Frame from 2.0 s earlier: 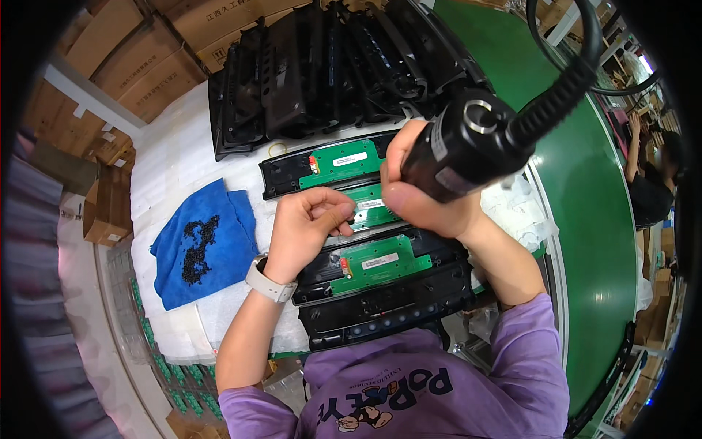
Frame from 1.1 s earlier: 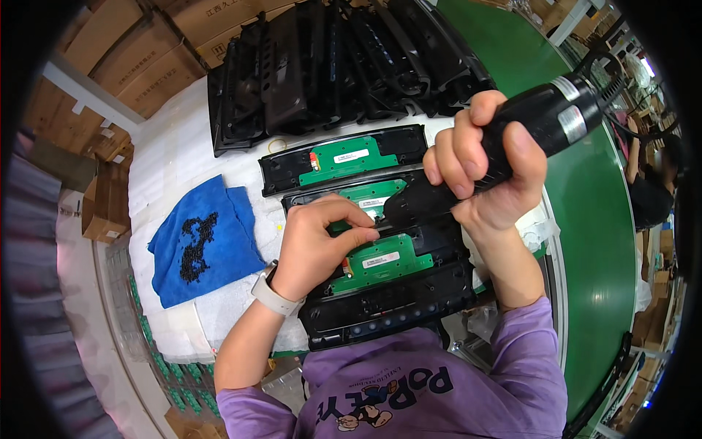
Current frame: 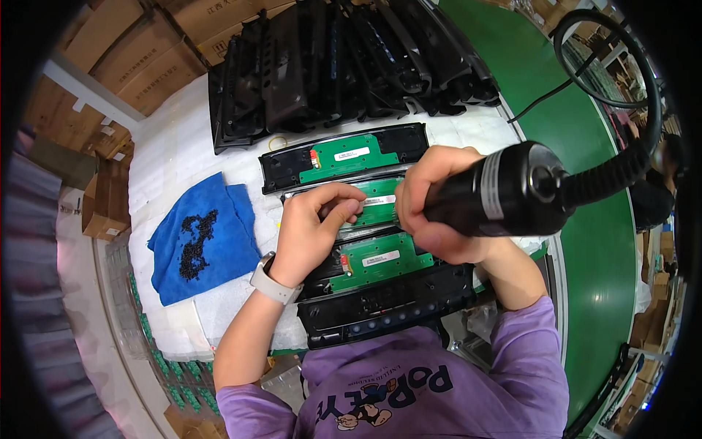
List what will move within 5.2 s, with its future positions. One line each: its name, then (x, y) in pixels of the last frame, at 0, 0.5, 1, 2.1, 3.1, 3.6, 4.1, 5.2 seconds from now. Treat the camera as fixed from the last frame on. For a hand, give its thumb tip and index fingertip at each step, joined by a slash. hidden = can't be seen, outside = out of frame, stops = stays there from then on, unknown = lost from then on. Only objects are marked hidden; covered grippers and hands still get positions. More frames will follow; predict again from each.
black electric screwdriver: (483, 195) (516, 157) (503, 164) (531, 135) (539, 153) (563, 187) (539, 179) (529, 184)
black plastic panel with green circuit board: (375, 204) (375, 204) (375, 204) (378, 200) (378, 198) (367, 154) (348, 150) (348, 150)
left hand: (354, 204)/(361, 199) (357, 205)/(358, 193) (373, 230)/(375, 218) (365, 231)/(360, 199) (367, 230)/(361, 196) (344, 143)/(330, 137) (152, 192)/(150, 188) (136, 198)/(133, 200)
right hand: (402, 244)/(416, 204) (524, 174)/(480, 138) (543, 144)/(506, 124) (495, 161)/(477, 136) (490, 185)/(481, 148) (624, 195)/(598, 165) (595, 191)/(553, 154) (569, 219)/(512, 167)

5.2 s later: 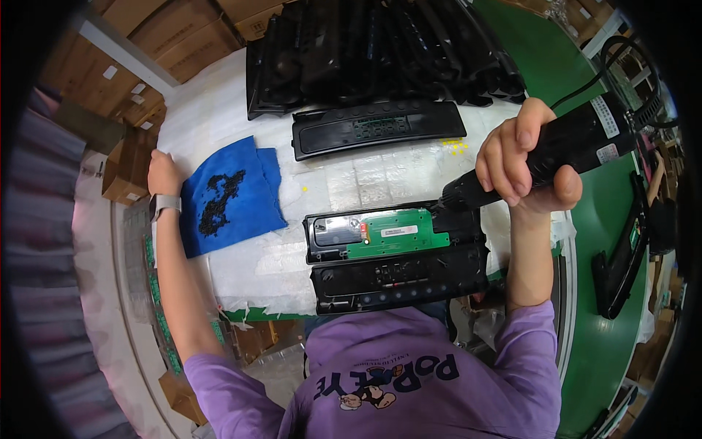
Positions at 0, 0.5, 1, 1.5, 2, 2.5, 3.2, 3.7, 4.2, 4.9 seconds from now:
black electric screwdriver: (543, 151) (541, 159) (514, 166) (514, 163) (521, 153) (510, 163) (519, 140) (524, 170) (530, 160) (516, 148)
black plastic panel with green circuit board: (393, 233) (393, 233) (393, 233) (393, 233) (393, 233) (393, 233) (394, 201) (388, 174) stops
left hand: (166, 155)/(163, 157) (403, 203)/(408, 192) (402, 216)/(404, 206) (396, 235)/(403, 204) (206, 218)/(197, 211) (220, 174)/(219, 176) (363, 165)/(366, 170) (373, 176)/(379, 179) (391, 202)/(398, 209) (400, 226)/(401, 224)
right hand: (579, 187)/(528, 136) (621, 153)/(577, 86) (596, 154)/(548, 108) (590, 144)/(533, 101) (463, 197)/(459, 147) (431, 210)/(447, 174) (457, 169)/(463, 136) (485, 198)/(496, 139) (603, 169)/(558, 119) (553, 116)/(517, 100)

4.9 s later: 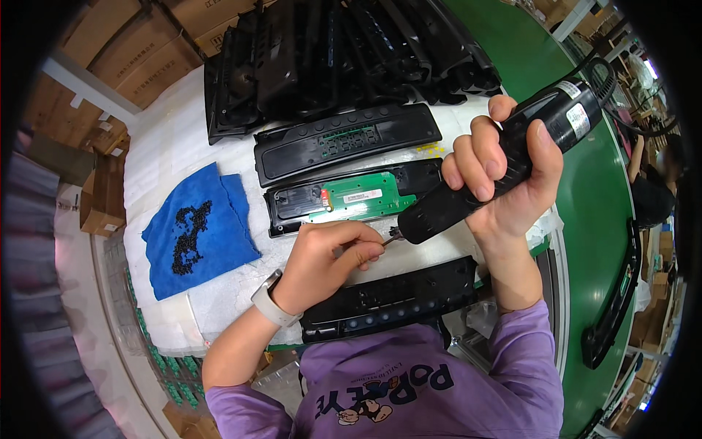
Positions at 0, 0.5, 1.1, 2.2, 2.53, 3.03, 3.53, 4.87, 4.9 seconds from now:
black electric screwdriver: (502, 160) (506, 162) (469, 148) (495, 161) (494, 157) (498, 157) (500, 191) (499, 168) (498, 162)
left hand: (377, 250)/(378, 247) (323, 195)/(324, 188) (329, 196)/(332, 190) (362, 233)/(364, 214) (363, 237)/(364, 220) (345, 211)/(346, 194) (332, 200)/(333, 189) (364, 240)/(369, 218) (366, 240)/(371, 215)
right hand: (543, 119)/(502, 104) (509, 179)/(468, 130) (368, 194)/(386, 155) (556, 130)/(508, 104) (541, 121)/(498, 101) (548, 139)/(495, 113) (456, 230)/(445, 168) (577, 141)/(524, 105) (574, 134)/(523, 99)

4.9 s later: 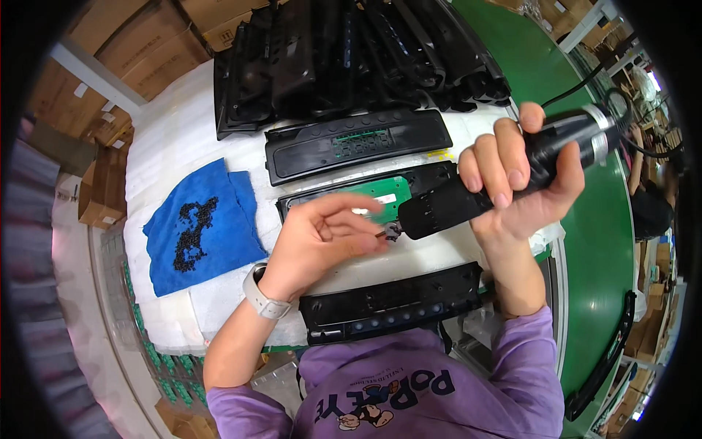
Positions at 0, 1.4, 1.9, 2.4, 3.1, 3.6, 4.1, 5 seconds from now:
black electric screwdriver: (511, 171) (461, 86) (483, 94) (496, 100) (485, 145) (477, 157) (405, 105) (436, 109)
left hand: (378, 243)/(382, 218) (340, 227)/(335, 207) (184, 236)/(178, 241) (240, 184)/(254, 182) (330, 202)/(342, 203) (346, 224)/(355, 224) (294, 187)/(305, 187) (305, 198)/(315, 188)
right hand: (583, 148)/(539, 113) (390, 136)/(380, 103) (410, 139)/(396, 107) (497, 98)/(418, 74) (585, 142)/(486, 75) (592, 138)/(497, 75) (348, 130)/(347, 108) (528, 58)/(424, 24)

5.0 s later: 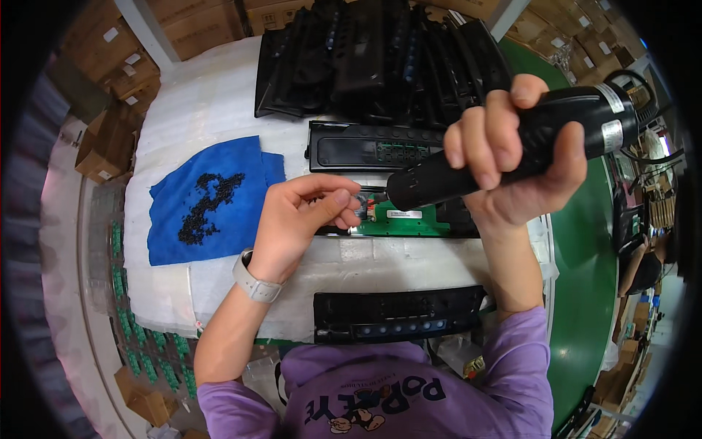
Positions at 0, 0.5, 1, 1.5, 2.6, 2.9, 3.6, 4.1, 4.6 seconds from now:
black electric screwdriver: (513, 146) (507, 156) (510, 144) (489, 167) (528, 169) (524, 170) (514, 211) (496, 237) (541, 174)
left hand: (347, 194)/(356, 186) (360, 219)/(364, 206) (308, 167)/(327, 160) (312, 168)/(330, 179) (367, 219)/(364, 219) (370, 220)/(367, 224) (316, 174)/(333, 169) (328, 180)/(344, 178) (341, 186)/(344, 186)
right hand: (584, 128)/(527, 81) (571, 121)/(519, 90) (475, 169)/(444, 132) (399, 207)/(415, 175) (607, 167)/(547, 111) (597, 162)/(533, 113) (472, 253)/(452, 190) (408, 254)/(421, 233) (596, 188)/(526, 133)

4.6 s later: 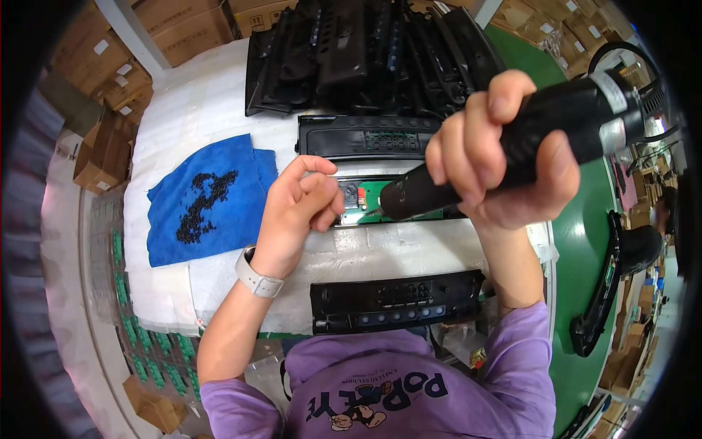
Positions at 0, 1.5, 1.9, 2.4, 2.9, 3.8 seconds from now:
black electric screwdriver: (521, 143) (439, 168) (419, 184) (412, 182) (485, 117) (546, 160)
left hand: (332, 176)/(336, 175) (314, 163)/(328, 168) (328, 176)/(333, 175) (326, 174)/(329, 166) (344, 193)/(349, 189) (367, 242)/(374, 203)
right hand: (580, 152)/(502, 104) (358, 223)/(361, 177) (339, 247)/(348, 212) (339, 241)/(349, 205) (553, 81)/(498, 51) (555, 171)/(516, 141)

